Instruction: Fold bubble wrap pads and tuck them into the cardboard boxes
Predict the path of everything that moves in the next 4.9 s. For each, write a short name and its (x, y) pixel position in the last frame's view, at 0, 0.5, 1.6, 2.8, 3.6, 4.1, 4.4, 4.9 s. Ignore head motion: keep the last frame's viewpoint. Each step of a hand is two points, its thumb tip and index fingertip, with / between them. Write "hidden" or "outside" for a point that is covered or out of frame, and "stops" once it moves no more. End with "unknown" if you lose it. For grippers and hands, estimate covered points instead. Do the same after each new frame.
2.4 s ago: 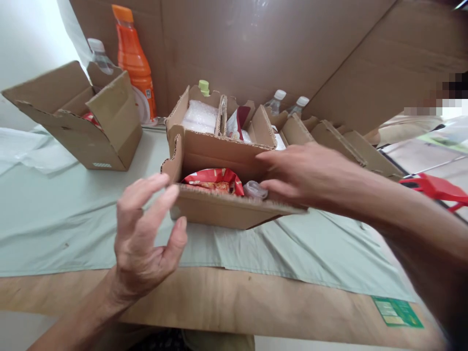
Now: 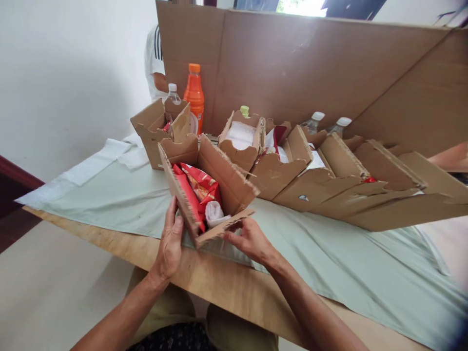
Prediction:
cardboard box with red snack bags: (205, 193) (196, 167) (205, 141) (199, 137) stops
cardboard box with white label and snack packets: (159, 129) (159, 129) (159, 129) (167, 184) (267, 192) (269, 194) (270, 195) (253, 196)
clear bubble wrap sheet: (133, 158) (133, 158) (133, 158) (133, 158) (133, 158) (145, 151) (159, 173) (185, 279)
right hand: (220, 229)/(222, 207) (210, 212)/(213, 181) (203, 207)/(199, 195) (205, 198)/(197, 198) (260, 233)/(269, 235) unknown

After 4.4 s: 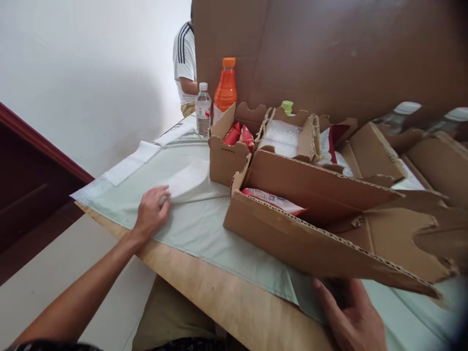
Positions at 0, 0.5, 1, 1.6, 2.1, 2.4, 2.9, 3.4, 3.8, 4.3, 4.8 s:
cardboard box with white label and snack packets: (322, 219) (300, 223) stops
clear bubble wrap sheet: (184, 180) (211, 328) (259, 315) (275, 343) outside (259, 334) (255, 330) (259, 335) (266, 321) (260, 304) (257, 328)
left hand: (166, 198)/(170, 197) (161, 312)/(162, 308) (212, 260)/(208, 240) (221, 324)/(228, 294) (206, 277)/(203, 280) (218, 283)/(220, 262) (246, 304)/(252, 269) outside/(236, 327) (213, 305)/(219, 296) (213, 285)/(211, 271) (206, 284)/(199, 285)
right hand: (313, 277)/(321, 272) (294, 350)/(311, 289) outside/(323, 347) outside (323, 299)/(313, 294) (334, 328)/(324, 306) (271, 311)/(271, 277) outside outside (309, 327)/(313, 306) (302, 337)/(303, 327)

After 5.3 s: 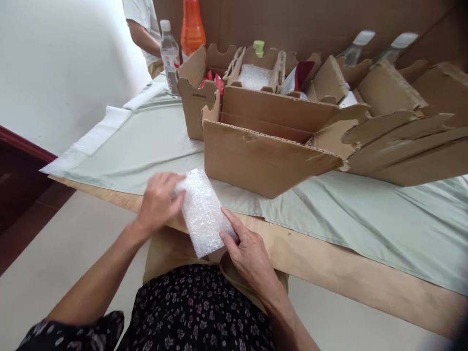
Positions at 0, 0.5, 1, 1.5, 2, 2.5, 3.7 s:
clear bubble wrap sheet: (204, 213) (197, 204) (199, 204) (197, 213) (196, 209) (217, 257) (281, 150)
left hand: (184, 192)/(188, 182) (191, 232)/(197, 223) (190, 217)/(193, 212) (186, 229)/(191, 222) (179, 227)/(175, 207) (210, 259)/(210, 211) (225, 156)/(240, 152)
right hand: (224, 231)/(219, 210) (220, 236)/(227, 206) (214, 226)/(214, 211) (210, 228)/(205, 218) (207, 220)/(200, 209) (217, 286)/(218, 218) (286, 141)/(289, 148)

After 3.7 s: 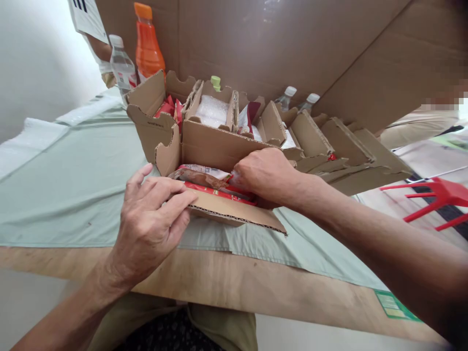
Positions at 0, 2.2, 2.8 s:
cardboard box with white label and snack packets: (216, 180) (76, 155) (95, 120)
clear bubble wrap sheet: (238, 180) (105, 157) (105, 157)
left hand: (181, 201)/(197, 197) (5, 160)/(60, 152) (95, 154)/(93, 138)
right hand: (242, 175)/(245, 180) (145, 234)/(134, 219) (161, 206)/(158, 194)

